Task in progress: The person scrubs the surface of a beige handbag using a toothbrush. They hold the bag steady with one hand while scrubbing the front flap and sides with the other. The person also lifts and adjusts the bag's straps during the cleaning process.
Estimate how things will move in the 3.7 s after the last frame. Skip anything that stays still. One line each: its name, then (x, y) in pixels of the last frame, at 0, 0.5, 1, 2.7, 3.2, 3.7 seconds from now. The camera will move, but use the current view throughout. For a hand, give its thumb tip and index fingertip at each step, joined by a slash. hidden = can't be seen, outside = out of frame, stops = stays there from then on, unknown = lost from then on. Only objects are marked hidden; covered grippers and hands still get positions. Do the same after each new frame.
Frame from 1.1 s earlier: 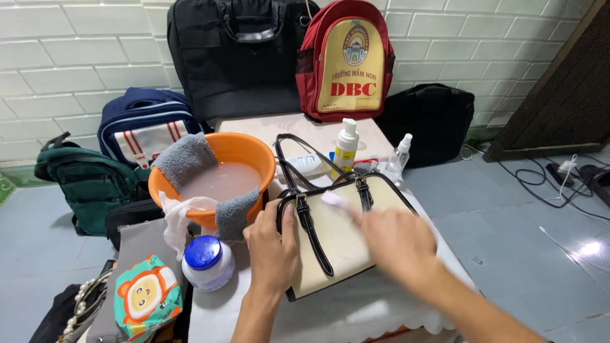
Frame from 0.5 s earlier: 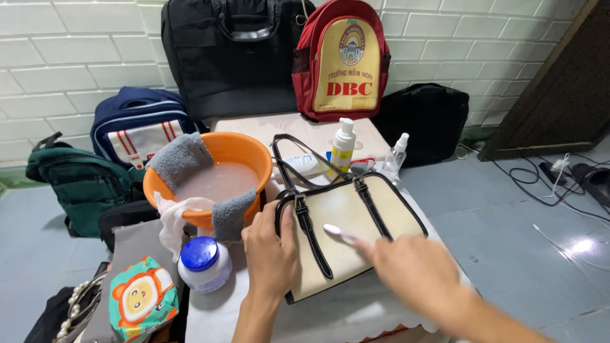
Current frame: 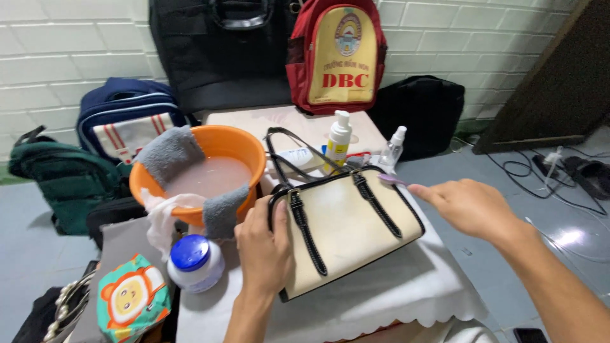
purple toothbrush: (402, 184) (402, 187) (402, 190) hidden (328, 299) hidden
left hand: (286, 205)/(286, 204) (288, 207)/(284, 200) (287, 208)/(277, 201) (286, 207)/(279, 200) (288, 208)/(277, 199) (280, 208)/(271, 199)
right hand: (417, 190)/(425, 205) (378, 180)/(401, 195) (413, 195)/(435, 213) (385, 292)/(386, 320) (355, 299)/(354, 324) unknown

